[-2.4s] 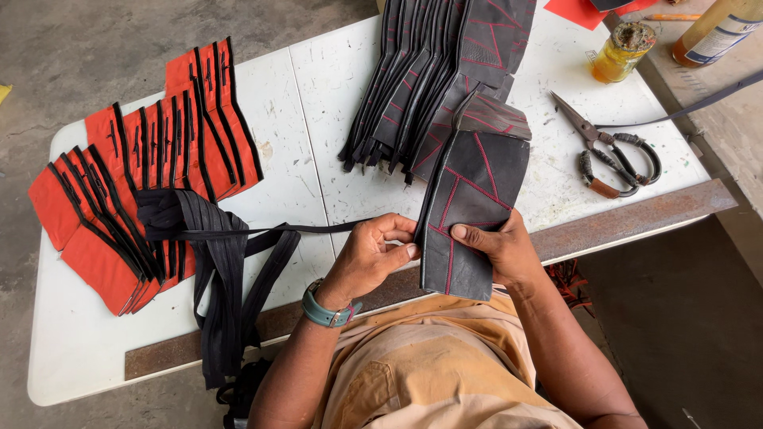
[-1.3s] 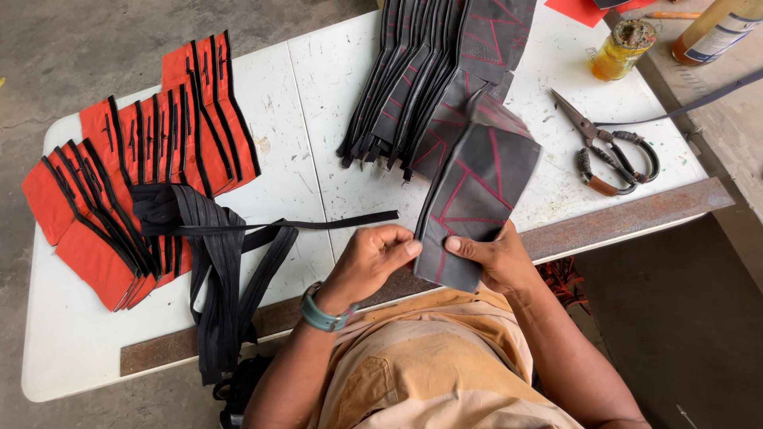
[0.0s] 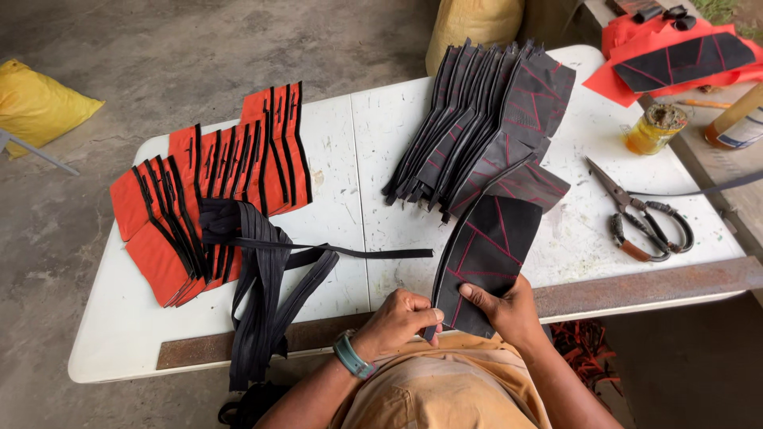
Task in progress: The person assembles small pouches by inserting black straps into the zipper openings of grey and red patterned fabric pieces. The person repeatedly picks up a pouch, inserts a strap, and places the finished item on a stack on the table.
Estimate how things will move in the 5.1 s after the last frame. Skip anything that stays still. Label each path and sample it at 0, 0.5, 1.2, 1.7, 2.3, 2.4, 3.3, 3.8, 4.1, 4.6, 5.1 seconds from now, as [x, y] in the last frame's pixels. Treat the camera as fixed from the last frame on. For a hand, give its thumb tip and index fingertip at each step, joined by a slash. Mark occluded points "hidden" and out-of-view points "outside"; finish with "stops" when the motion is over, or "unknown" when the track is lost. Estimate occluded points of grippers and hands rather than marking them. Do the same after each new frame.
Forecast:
grey fabric panel with red stitching: [491, 238] [497, 241] [478, 245] [494, 317] [475, 359] [471, 361] [463, 367] [456, 282] [452, 267] [470, 275] [569, 86]
left hand: [442, 313]/[432, 332] [450, 272]/[434, 289] [465, 218]/[465, 226] [458, 334]/[444, 333] [465, 348]/[456, 345] [463, 345]/[449, 346] [368, 334]/[365, 334] [357, 256]/[351, 256] [439, 260]/[434, 238] [449, 274]/[445, 266] [535, 84]/[525, 81]
right hand: [465, 287]/[469, 274] [461, 298]/[461, 283] [444, 320]/[448, 300] [555, 267]/[629, 202] [490, 360]/[485, 337] [480, 357]/[490, 347] [474, 352]/[494, 351] [494, 264]/[497, 259] [481, 255]/[487, 251] [579, 275]/[586, 269] [648, 231]/[661, 215]

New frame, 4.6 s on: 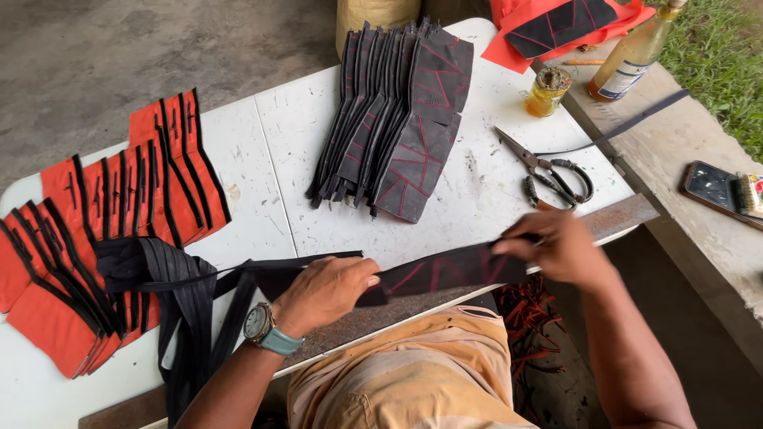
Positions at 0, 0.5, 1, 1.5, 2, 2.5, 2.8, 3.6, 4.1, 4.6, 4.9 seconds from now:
grey fabric panel with red stitching: [399, 276] [454, 75] [393, 125] stops
grey red-stitched panel with orange lining: [204, 157] [204, 157] [204, 157] [204, 157] [204, 157] [234, 219] [262, 236] [239, 236] [333, 218] [462, 239] [468, 266]
black zipper strip: [256, 266] [256, 266] [248, 263] [235, 302] [90, 401] [200, 325] [264, 283] [204, 306] [236, 268] [362, 274] [365, 243]
left hand: [381, 279]/[375, 271] [428, 73]/[420, 69] [315, 247]/[317, 240] [346, 276]/[340, 275] [308, 363]/[301, 355] [247, 222]/[228, 245] [271, 225]/[262, 225] [212, 228]/[205, 241] [266, 259]/[264, 253] [380, 247]/[393, 230] [360, 205]/[349, 168]
right hand: [501, 251]/[507, 244] [551, 200]/[559, 184] [441, 242]/[436, 242] [367, 269]/[363, 243] [245, 263]/[240, 233] [286, 300]/[288, 288] [329, 334]/[313, 306] [382, 176]/[400, 127] [420, 181]/[404, 135] [489, 237]/[490, 218] [470, 247]/[465, 222]

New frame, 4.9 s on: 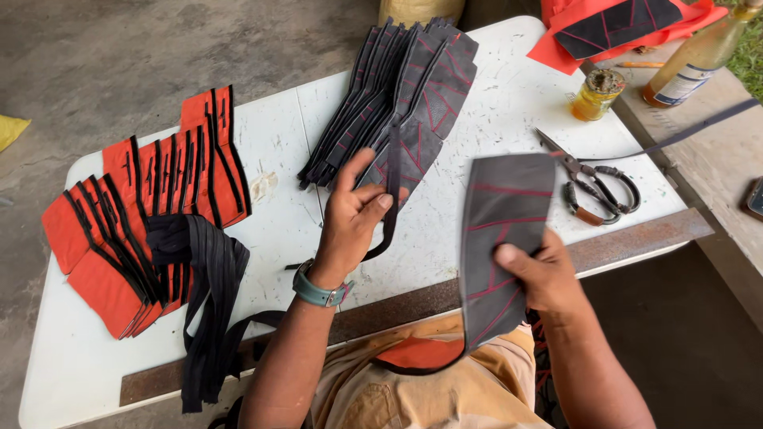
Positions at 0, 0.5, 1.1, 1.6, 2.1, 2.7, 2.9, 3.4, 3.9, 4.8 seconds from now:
grey red-stitched panel with orange lining: [497, 268] [468, 270] [469, 273] [456, 258] [479, 252] [472, 257] [470, 256] [464, 243] [498, 233] [480, 234]
black zipper strip: [389, 226] [406, 248] [409, 250] [415, 215] [410, 217] [421, 226] [422, 228] [424, 218] [446, 191] [435, 218]
left hand: [391, 196]/[384, 158] [405, 217]/[410, 175] [409, 221]/[420, 195] [448, 169]/[442, 174] [426, 184]/[434, 158] [420, 202]/[428, 178] [417, 201]/[431, 184] [444, 168]/[441, 173] [441, 202]/[455, 166] [459, 184]/[446, 190]
right hand: [501, 248]/[498, 223] [467, 253]/[470, 215] [466, 252]/[469, 213] [458, 272]/[452, 225] [473, 264]/[468, 222] [469, 266]/[465, 226] [465, 264]/[461, 226] [462, 249]/[458, 215] [498, 232]/[498, 187] [475, 241]/[473, 205]

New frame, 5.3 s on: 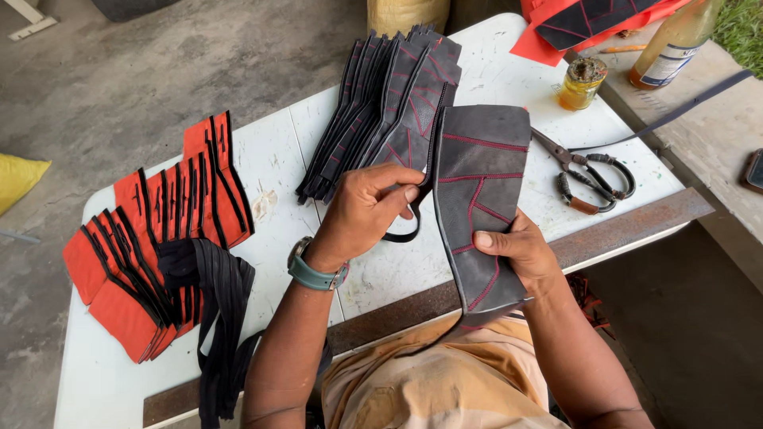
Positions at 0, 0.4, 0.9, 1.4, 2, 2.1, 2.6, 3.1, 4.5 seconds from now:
grey red-stitched panel with orange lining: [479, 226] [479, 219] [481, 214] [486, 207] [489, 202] [489, 201] [459, 231] [461, 218] [449, 193]
black zipper strip: [422, 197] [425, 208] [425, 209] [426, 208] [430, 203] [429, 203] [410, 228] [419, 203] [407, 192]
left hand: [418, 191]/[427, 180] [421, 215]/[429, 192] [423, 230]/[431, 206] [424, 248]/[431, 221] [432, 251]/[425, 246] [433, 247]/[421, 251] [425, 197]/[397, 215] [428, 182]/[421, 185] [406, 236]/[410, 220]
right hand: [477, 236]/[469, 196] [467, 233]/[467, 189] [467, 227]/[467, 185] [468, 219]/[470, 180] [467, 210]/[477, 177] [464, 215]/[473, 183] [448, 243]/[446, 209] [449, 229]/[457, 192] [449, 211]/[442, 197]

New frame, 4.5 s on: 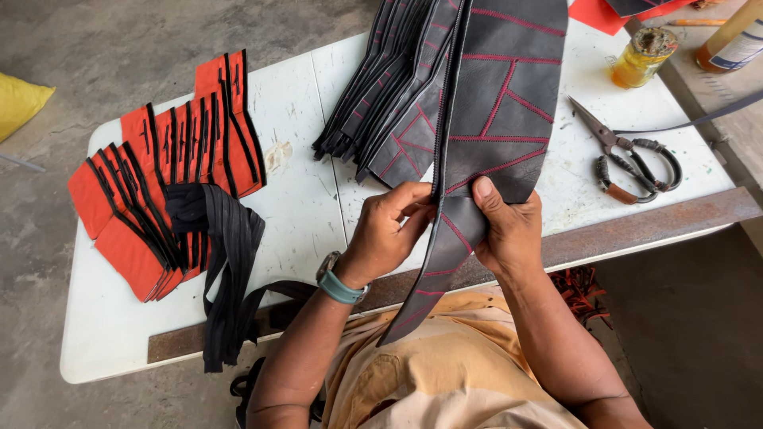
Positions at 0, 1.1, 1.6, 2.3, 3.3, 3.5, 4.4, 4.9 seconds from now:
grey red-stitched panel with orange lining: [486, 161] [469, 171] [477, 157] [485, 199] [462, 185] [456, 194] stops
black zipper strip: [439, 155] [424, 170] [428, 157] [444, 191] [435, 178] [426, 193] stops
left hand: [432, 204]/[438, 187] [426, 221]/[425, 215] [421, 219]/[431, 216] [433, 216]/[447, 208] [436, 185]/[440, 187] [419, 228]/[428, 206] [413, 245]/[420, 223] [409, 267]/[414, 247]
right hand: [484, 181]/[476, 164] [467, 201]/[465, 185] [469, 190]/[473, 178] [470, 215]/[472, 184] [460, 220]/[456, 201] [454, 235]/[453, 216] [445, 232]/[449, 213] [444, 233]/[451, 213]

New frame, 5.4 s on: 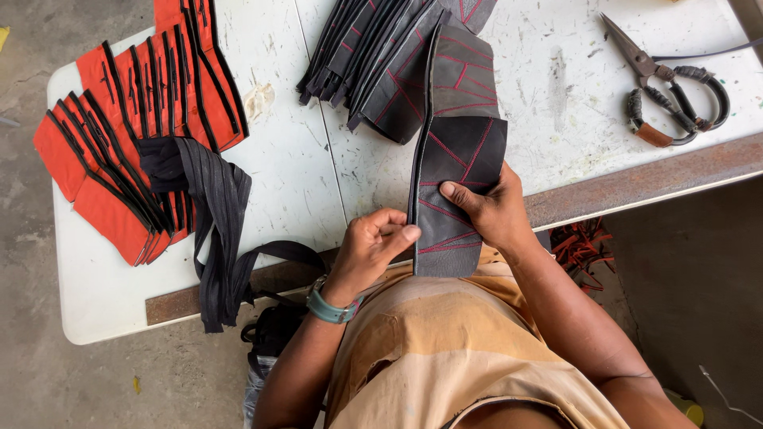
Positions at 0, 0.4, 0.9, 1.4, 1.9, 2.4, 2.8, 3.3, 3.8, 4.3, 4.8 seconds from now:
grey red-stitched panel with orange lining: [459, 143] [451, 143] [449, 140] [450, 139] [450, 138] [442, 140] [446, 134] [448, 143] [453, 146] [447, 202] [482, 287]
black zipper strip: [420, 143] [416, 143] [415, 144] [414, 143] [416, 142] [409, 143] [412, 138] [414, 143] [421, 146] [464, 166] [477, 273]
left hand: [412, 229]/[413, 230] [410, 224]/[419, 210] [405, 250]/[412, 225] [407, 267]/[407, 233] [384, 244]/[411, 248] [407, 271]/[414, 254] [406, 254]/[413, 253] [410, 228]/[404, 246] [423, 162]/[425, 176] [456, 200]/[433, 208] [471, 281]/[446, 277]
right hand: [444, 185]/[456, 157] [445, 232]/[440, 212] [442, 235]/[440, 210] [437, 231]/[436, 206] [437, 231]/[435, 206] [439, 233]/[436, 211] [430, 233]/[432, 209] [434, 235]/[430, 208] [436, 241]/[437, 206] [525, 211]/[558, 142] [485, 284]/[504, 267]

